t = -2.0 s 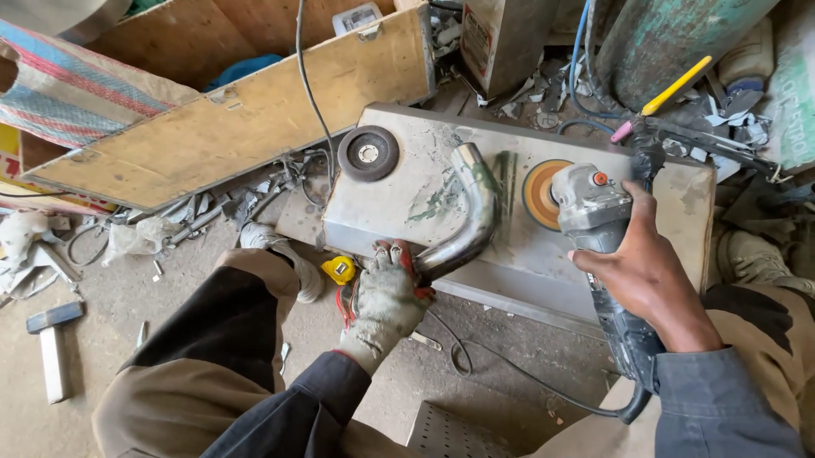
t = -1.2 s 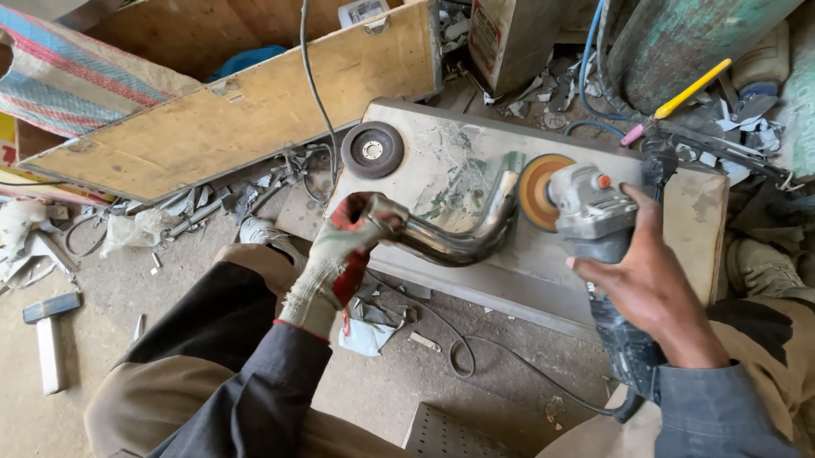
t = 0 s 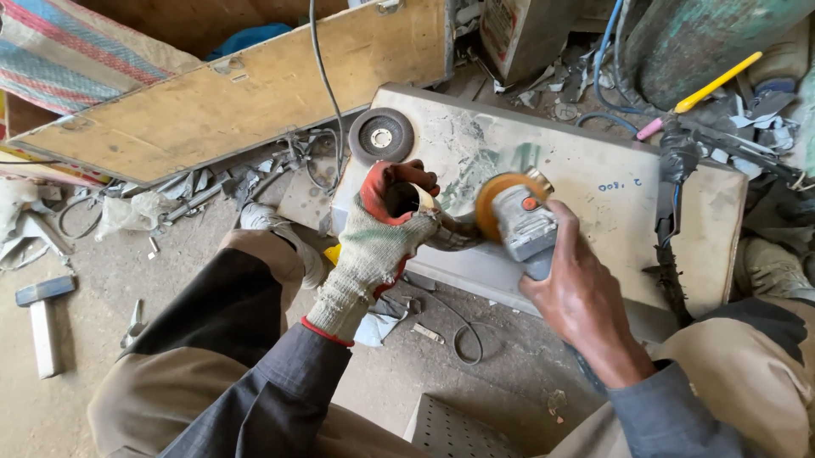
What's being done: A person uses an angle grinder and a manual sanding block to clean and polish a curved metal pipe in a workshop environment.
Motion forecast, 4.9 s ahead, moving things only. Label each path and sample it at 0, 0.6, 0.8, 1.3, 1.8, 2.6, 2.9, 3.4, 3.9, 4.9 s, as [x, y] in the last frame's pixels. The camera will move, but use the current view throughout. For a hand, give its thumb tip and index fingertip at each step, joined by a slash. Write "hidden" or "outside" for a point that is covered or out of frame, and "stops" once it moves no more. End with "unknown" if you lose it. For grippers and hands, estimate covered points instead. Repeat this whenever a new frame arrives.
angle grinder with orange disc: [537, 252] [560, 227] [552, 220] [550, 204] [537, 225] [532, 212] [517, 221] [506, 228] [490, 250] [530, 234]
curved shiny metal pipe: [456, 234] [484, 204] [483, 206] [486, 204] [467, 210] [479, 207] [459, 233] [443, 232] [428, 258] [462, 232]
left hand: [433, 206]/[436, 178] [464, 215]/[460, 182] [473, 216]/[471, 182] [477, 215]/[475, 179] [459, 214]/[453, 180] [458, 231]/[459, 194] [468, 246]/[469, 206] [447, 273]/[430, 220] [422, 291]/[400, 242] [456, 299]/[444, 274]
right hand: [523, 279]/[550, 205] [563, 252]/[570, 178] [555, 247]/[560, 167] [551, 237]/[550, 158] [531, 253]/[541, 176] [539, 242]/[543, 164] [528, 250]/[531, 176] [507, 253]/[511, 175] [486, 277]/[491, 190] [540, 255]/[538, 171]

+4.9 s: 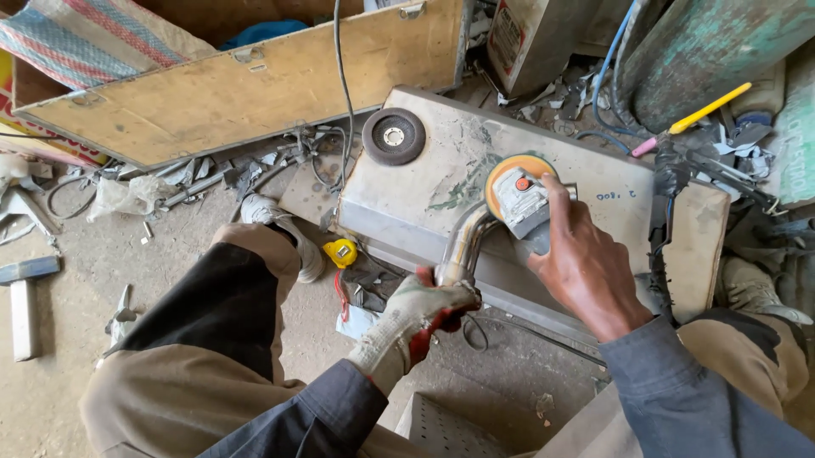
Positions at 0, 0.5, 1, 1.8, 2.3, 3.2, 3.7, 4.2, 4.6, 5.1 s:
angle grinder with orange disc: [537, 234] [545, 241] [565, 231] [554, 234] [574, 214] [497, 243] [527, 224] [580, 210] [487, 258] [514, 248]
curved shiny metal pipe: [469, 232] [475, 237] [480, 225] [473, 217] [481, 213] [457, 254] [472, 221] [480, 211] [516, 202] [459, 232]
left hand: [461, 295]/[448, 272] [481, 305]/[467, 284] [482, 295]/[468, 286] [478, 281]/[479, 282] [492, 280]/[468, 283] [469, 302]/[455, 280] [470, 305]/[452, 276] stops
right hand: [546, 254]/[549, 175] [551, 259]/[559, 186] [563, 248]/[578, 177] [552, 258]/[561, 182] [570, 239]/[585, 164] [512, 262]/[508, 189] [527, 246]/[549, 172] [570, 231]/[603, 163] [499, 272]/[507, 200] [518, 267]/[541, 194]

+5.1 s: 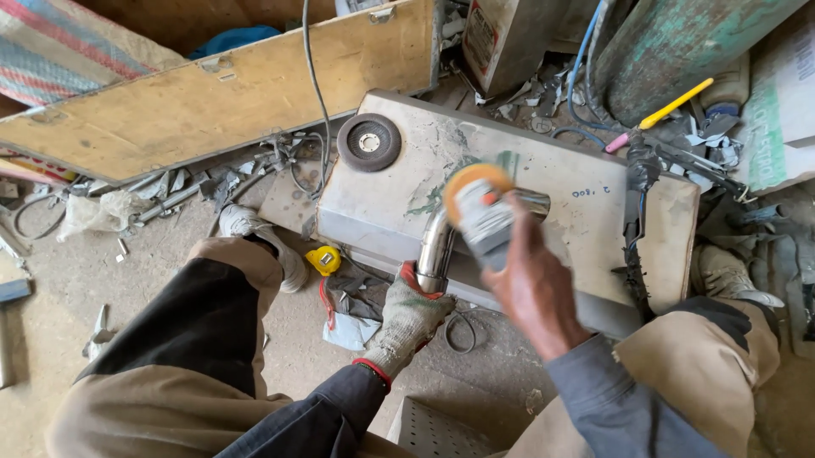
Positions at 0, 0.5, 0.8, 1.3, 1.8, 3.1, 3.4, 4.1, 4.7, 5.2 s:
angle grinder with orange disc: [494, 249] [547, 224] [470, 254] [541, 221] [528, 229] [574, 229] [581, 224] [532, 222] [556, 196] [504, 226]
curved shiny metal pipe: [441, 234] [452, 206] [431, 250] [458, 210] [450, 219] [446, 192] [445, 197] [442, 189] [449, 185] [428, 208]
left hand: [453, 303]/[434, 273] [443, 293]/[426, 262] [443, 289]/[421, 258] [439, 285]/[424, 258] [437, 283]/[420, 254] [434, 274]/[411, 251] [412, 271]/[402, 275] [400, 252]/[402, 226] [406, 257]/[399, 228] [410, 258]/[399, 225]
right hand: [499, 268]/[517, 194] [528, 246]/[564, 179] [477, 272]/[484, 201] [521, 244]/[558, 175] [511, 249]/[540, 176] [552, 240]/[594, 178] [559, 232]/[602, 165] [504, 234]/[551, 167] [525, 208]/[571, 145] [493, 239]/[522, 166]

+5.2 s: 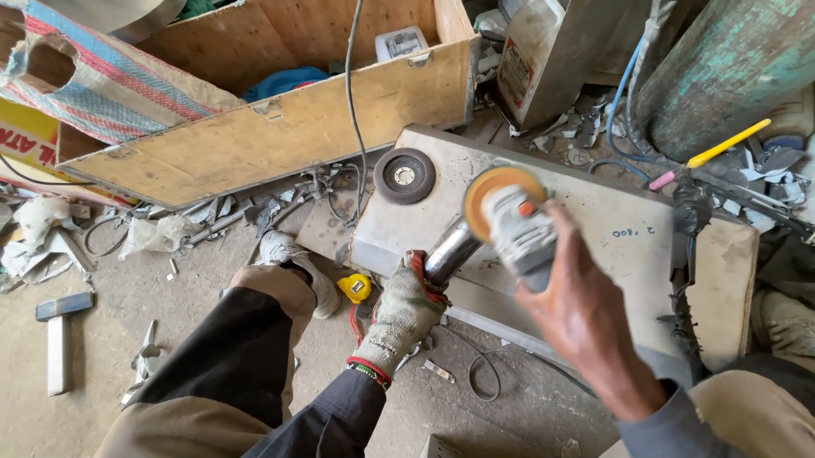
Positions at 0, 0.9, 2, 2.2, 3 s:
angle grinder with orange disc: [535, 270] [555, 258] [509, 273] [584, 250] [596, 254]
curved shiny metal pipe: [457, 244] [464, 227] [439, 257] [473, 213] [478, 229]
right hand: [524, 282]/[554, 210] [528, 272]/[566, 198] [505, 290]/[520, 216] [552, 258]/[594, 195] [558, 267]/[605, 194]

